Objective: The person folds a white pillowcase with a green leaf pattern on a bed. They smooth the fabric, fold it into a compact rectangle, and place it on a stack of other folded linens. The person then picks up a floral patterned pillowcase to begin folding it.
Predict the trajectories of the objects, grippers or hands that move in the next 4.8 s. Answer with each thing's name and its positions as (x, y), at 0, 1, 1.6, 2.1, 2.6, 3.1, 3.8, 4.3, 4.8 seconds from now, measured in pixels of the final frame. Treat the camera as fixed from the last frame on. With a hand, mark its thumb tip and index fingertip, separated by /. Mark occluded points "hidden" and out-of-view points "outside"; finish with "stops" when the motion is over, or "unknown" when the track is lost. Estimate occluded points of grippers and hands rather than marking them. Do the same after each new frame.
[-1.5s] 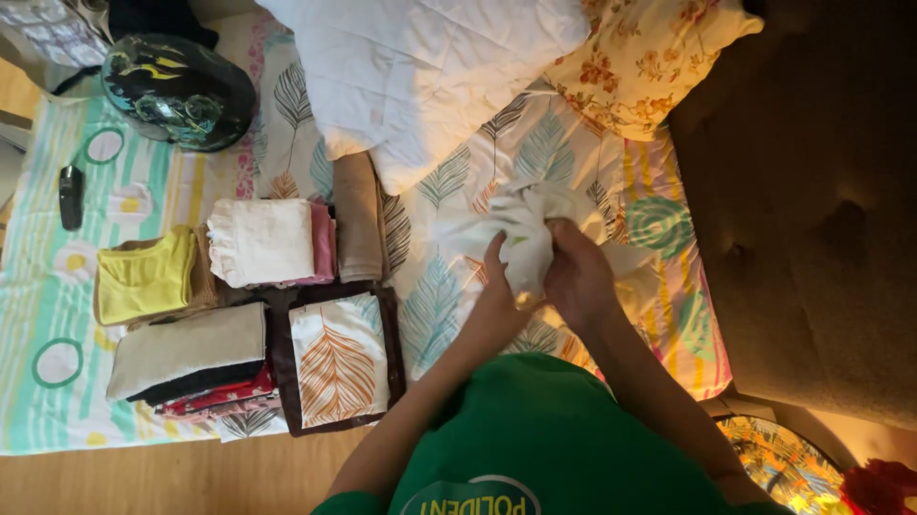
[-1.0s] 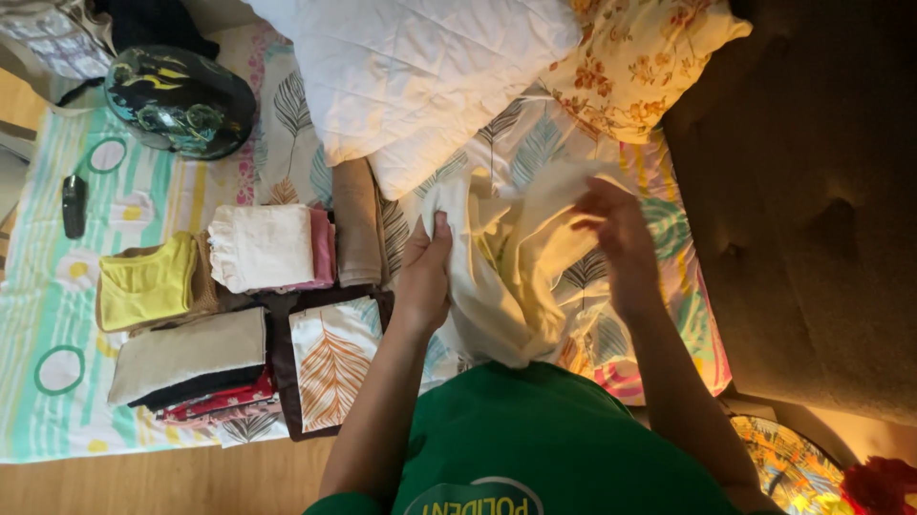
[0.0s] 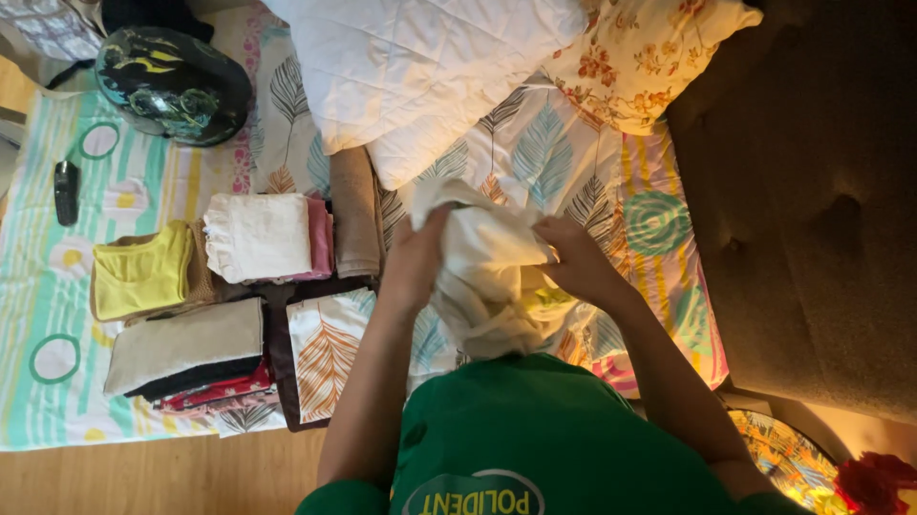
white pillowcase with green leaf print: (484, 269) (466, 253) (537, 260) (511, 264) (505, 259) (505, 247) (531, 264) (519, 261) (559, 235)
left hand: (444, 209)/(446, 217) (522, 255)/(521, 234) (503, 237)/(499, 220) (467, 202)/(478, 224) (466, 193)/(487, 210) (430, 193)/(416, 180) (505, 232)/(519, 224) (461, 199)/(462, 216) (540, 259)/(531, 241)
right hand: (550, 263)/(537, 240) (544, 239)/(538, 233) (560, 212)/(539, 212) (554, 239)/(560, 216) (512, 269)/(524, 255) (578, 222)/(572, 224) (581, 225)/(592, 217) (601, 218)/(610, 216) (635, 194)/(639, 192)

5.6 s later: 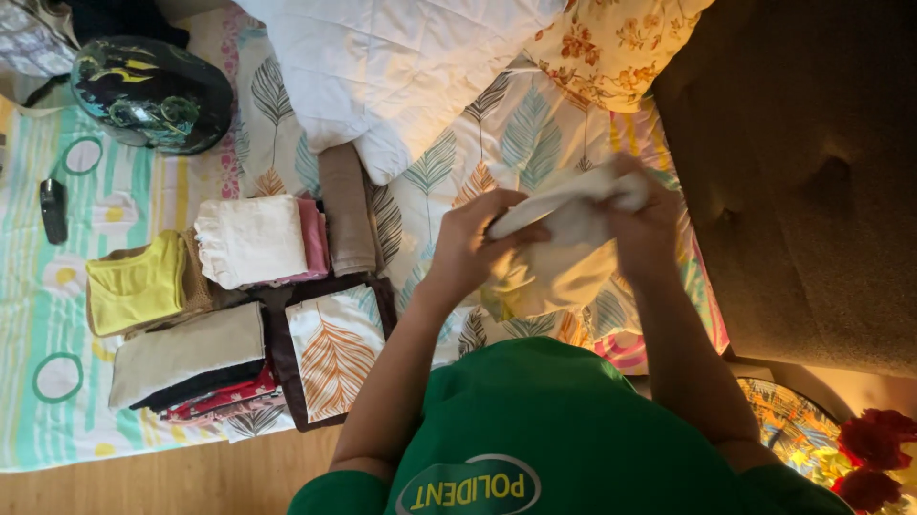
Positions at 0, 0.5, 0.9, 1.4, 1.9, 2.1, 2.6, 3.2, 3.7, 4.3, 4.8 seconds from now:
white pillowcase with green leaf print: (559, 243) (525, 240) (535, 232) (503, 204) (511, 260) (540, 241) (611, 220) (469, 244) (529, 257) (486, 280) (494, 265)
left hand: (530, 230)/(519, 202) (532, 209)/(502, 233) (512, 226)/(503, 214) (261, 192)/(261, 172) (487, 222)/(495, 194) (504, 220)/(487, 192) (424, 236)/(422, 227) (483, 228)/(490, 202) (450, 233)/(446, 205) (458, 215)/(488, 230) (483, 244)/(492, 230)
right hand: (603, 204)/(603, 179) (516, 251)/(524, 217) (553, 193)/(567, 171) (709, 146)/(719, 144) (505, 266)/(511, 195) (547, 217)/(566, 197) (827, 125)/(833, 121) (524, 239)/(525, 229) (589, 185)/(591, 195) (535, 271)/(526, 238) (548, 256)/(541, 233)

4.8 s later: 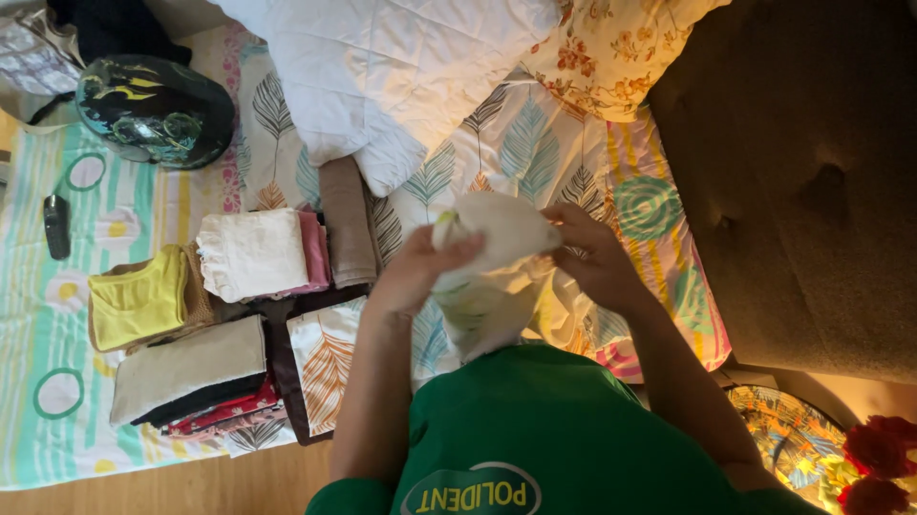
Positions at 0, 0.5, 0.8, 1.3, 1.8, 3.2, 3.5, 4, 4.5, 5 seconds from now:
white pillowcase with green leaf print: (490, 267) (522, 238) (521, 259) (518, 268) (488, 264) (515, 254) (483, 230) (516, 222) (536, 247) (512, 262)
left hand: (479, 246)/(488, 233) (512, 245)/(489, 219) (515, 223)/(509, 212) (511, 228)/(508, 213) (402, 175)/(402, 172) (462, 186)/(475, 194) (417, 157)/(442, 162) (531, 257)/(519, 247) (504, 240)/(506, 237) (462, 204)/(471, 210)
right hand: (543, 258)/(536, 236) (589, 189)/(569, 188) (552, 217)/(534, 220) (542, 226)/(538, 215) (532, 245)/(527, 243) (565, 222)/(588, 204) (534, 252)/(533, 241) (589, 190)/(565, 177) (599, 195)/(579, 186) (559, 205)/(557, 186)

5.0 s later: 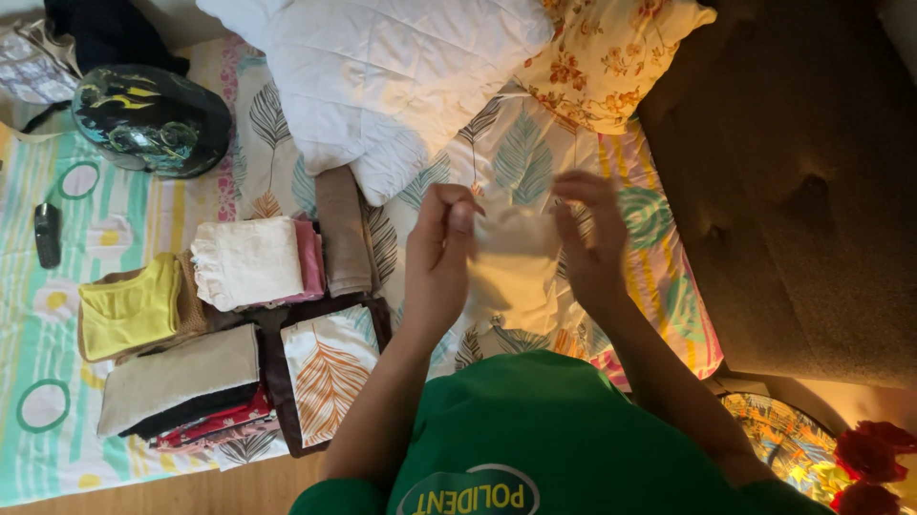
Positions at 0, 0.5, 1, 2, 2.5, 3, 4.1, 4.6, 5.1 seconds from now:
white pillowcase with green leaf print: (513, 265) (442, 260) (448, 244) (497, 264) (484, 271) (452, 242) (470, 259) (460, 229) (519, 241)
left hand: (465, 207)/(474, 213) (307, 160)/(321, 171) (230, 170)/(249, 174) (492, 269)/(455, 189) (475, 243)/(479, 231) (383, 201)/(396, 195) (464, 199)/(471, 196) (313, 153)/(305, 134) (398, 187)/(398, 161)
right hand: (559, 211)/(557, 193) (522, 235)/(525, 219) (620, 210)/(593, 182) (560, 239)/(538, 211) (532, 249)/(539, 224) (543, 222)/(540, 226) (497, 285)/(509, 256) (631, 197)/(615, 193) (634, 187)/(607, 176)

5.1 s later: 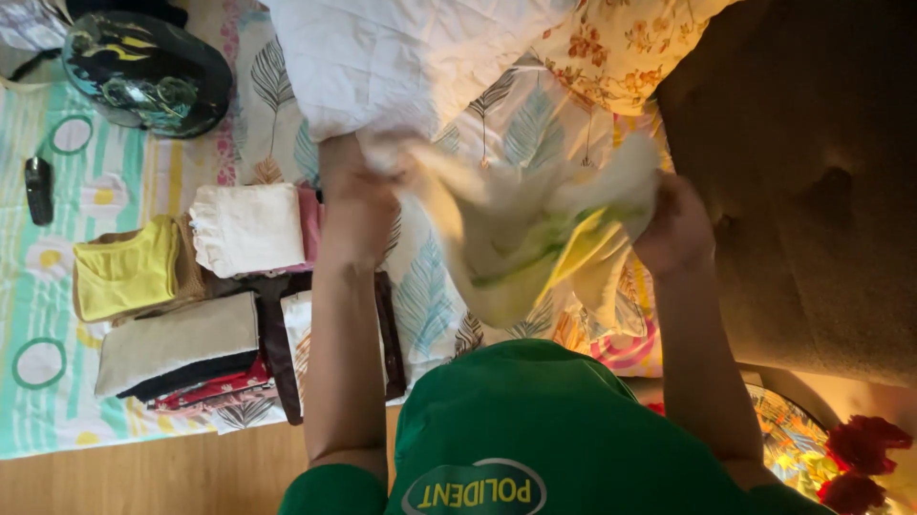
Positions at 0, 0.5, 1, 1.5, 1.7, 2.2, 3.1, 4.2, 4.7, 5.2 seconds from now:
white pillowcase with green leaf print: (530, 229) (505, 252) (485, 245) (498, 221) (505, 211) (522, 234) (505, 212) (518, 267) (451, 248) (483, 240)
left hand: (407, 167)/(408, 139) (331, 198)/(410, 190) (374, 199)/(385, 196) (354, 187)/(360, 198) (345, 181)/(356, 191) (367, 204)/(353, 179) (302, 182)/(299, 174) (510, 238)/(518, 214) (393, 198)/(392, 180) (285, 194)/(290, 183)
right hand: (652, 177)/(625, 164) (635, 188)/(626, 187) (616, 208)/(612, 213) (693, 161)/(689, 181) (710, 157)/(698, 167) (755, 165)/(731, 161) (713, 166)/(721, 142) (547, 276)/(543, 253) (559, 272)/(560, 255) (630, 226)/(638, 210)

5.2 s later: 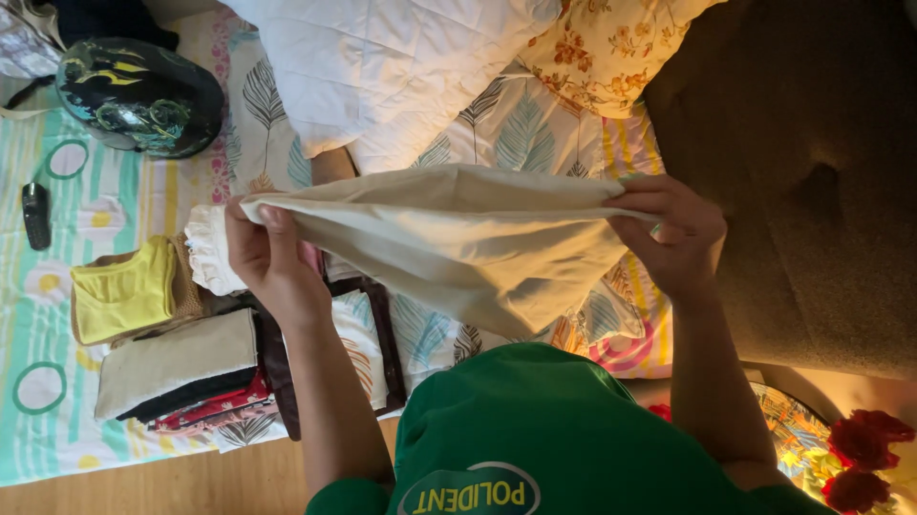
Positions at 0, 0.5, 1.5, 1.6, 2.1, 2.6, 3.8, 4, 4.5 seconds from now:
white pillowcase with green leaf print: (466, 240) (509, 240) (497, 264) (501, 264) (502, 248) (517, 201) (485, 297) (484, 270) (488, 232)
left hand: (266, 203)/(271, 193) (363, 216)/(364, 200) (351, 252)/(346, 253) (349, 252)/(345, 253) (346, 204)/(344, 202) (401, 206)/(394, 200) (423, 378)/(428, 377) (420, 322)/(422, 325) (437, 203)/(439, 209)
right hand: (611, 220)/(617, 203) (636, 210)/(659, 208) (646, 237)/(654, 219) (647, 236)/(665, 218) (649, 194)/(664, 181) (630, 138)/(631, 132) (553, 347)/(551, 353) (561, 300)/(561, 303) (543, 197)/(549, 200)

